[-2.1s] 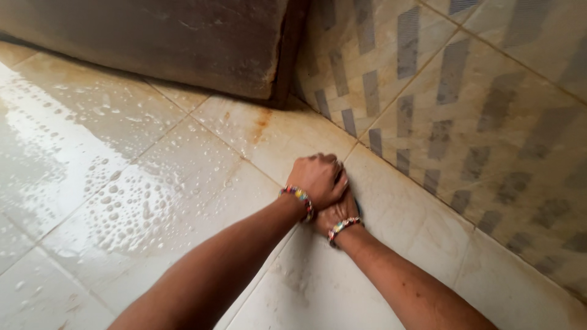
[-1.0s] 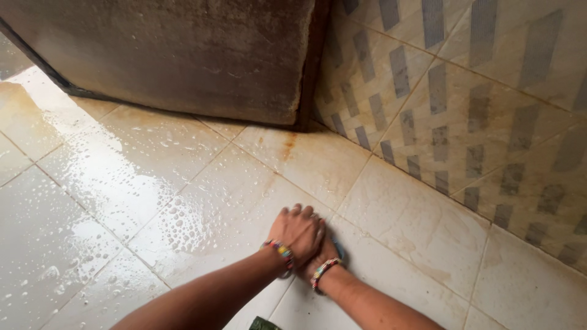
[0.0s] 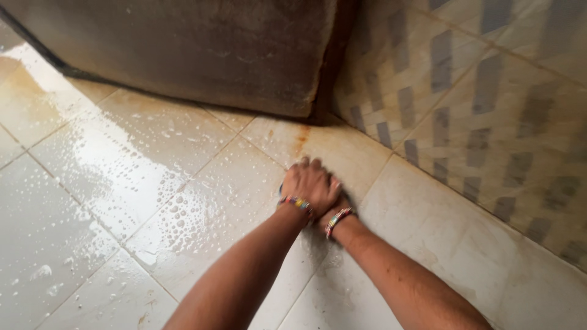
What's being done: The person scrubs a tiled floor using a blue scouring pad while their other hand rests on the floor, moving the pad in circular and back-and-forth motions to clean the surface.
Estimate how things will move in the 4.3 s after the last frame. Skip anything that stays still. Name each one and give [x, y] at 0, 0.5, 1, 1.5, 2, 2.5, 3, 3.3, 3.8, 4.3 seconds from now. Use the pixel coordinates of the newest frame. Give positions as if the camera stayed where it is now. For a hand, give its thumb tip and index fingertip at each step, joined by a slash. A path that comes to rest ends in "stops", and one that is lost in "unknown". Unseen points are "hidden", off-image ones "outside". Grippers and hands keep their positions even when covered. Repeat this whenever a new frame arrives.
blue scouring pad: [312, 193] [309, 243] [308, 180] [334, 204] [356, 225] [377, 151] [377, 142] [378, 187] [321, 231] [292, 160]
left hand: [337, 179]/[321, 181] [311, 231]/[300, 224] [323, 167]/[311, 168] [338, 187]/[334, 181] [367, 210]/[359, 202] [386, 142]/[380, 137] [385, 132]/[378, 129] [382, 167]/[375, 161] [314, 207]/[308, 204] [285, 136]/[282, 134]
right hand: [305, 198]/[308, 181] [281, 247]/[283, 233] [292, 182]/[294, 163] [314, 206]/[316, 187] [337, 231]/[339, 209] [353, 164]/[363, 143] [355, 155]/[362, 139] [355, 184]/[356, 166] [290, 237]/[293, 216] [265, 165]/[268, 148]

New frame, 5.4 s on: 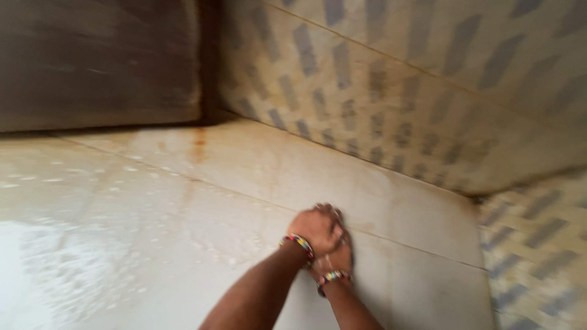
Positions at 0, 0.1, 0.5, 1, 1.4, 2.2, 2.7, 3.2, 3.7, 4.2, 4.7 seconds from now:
blue scouring pad: [332, 240] [353, 257] [351, 219] [270, 197] [348, 224] [302, 209] [275, 202] [381, 238] [412, 316] [397, 270] [400, 183]
left hand: [340, 230]/[333, 219] [365, 250]/[358, 238] [359, 209]/[354, 201] [264, 177]/[259, 176] [350, 207]/[345, 201] [299, 191]/[295, 188] [267, 183]/[263, 182] [382, 219]/[373, 215] [414, 295]/[404, 285] [401, 251]/[393, 243] [401, 166]/[393, 164]
right hand: [299, 244]/[312, 208] [319, 259]/[337, 228] [323, 230]/[338, 198] [240, 201]/[240, 183] [320, 223]/[320, 206] [273, 209]/[268, 200] [240, 206]/[243, 188] [347, 236]/[351, 214] [370, 308]/[383, 280] [361, 267]/[367, 242] [371, 178]/[376, 163]

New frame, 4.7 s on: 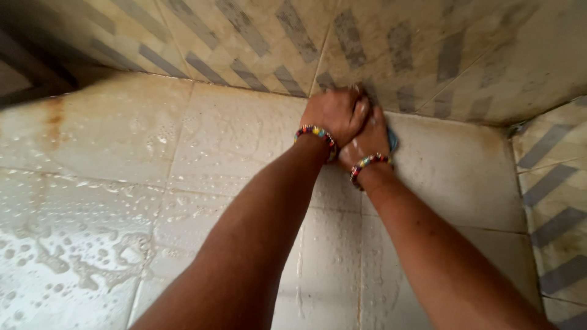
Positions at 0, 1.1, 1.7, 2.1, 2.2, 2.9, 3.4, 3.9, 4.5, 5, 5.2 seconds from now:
blue scouring pad: [373, 131] [332, 293] [249, 227] [286, 203] [297, 210] outside [364, 300] [355, 167] [469, 175] [477, 254] [425, 248]
left hand: [365, 104]/[357, 103] [315, 275]/[312, 256] [210, 221]/[210, 203] [264, 182]/[261, 166] [275, 190]/[272, 175] outside [341, 271]/[328, 227] [322, 177]/[312, 139] [324, 185]/[314, 146] [378, 307]/[387, 264] [362, 289]/[364, 245]
right hand: [330, 131]/[335, 107] [273, 298]/[289, 255] [213, 245]/[213, 213] [230, 218]/[242, 176] [244, 220]/[255, 181] outside [334, 323]/[347, 266] [331, 176]/[343, 132] [442, 178]/[474, 147] [449, 253]/[483, 224] [392, 251]/[419, 211]

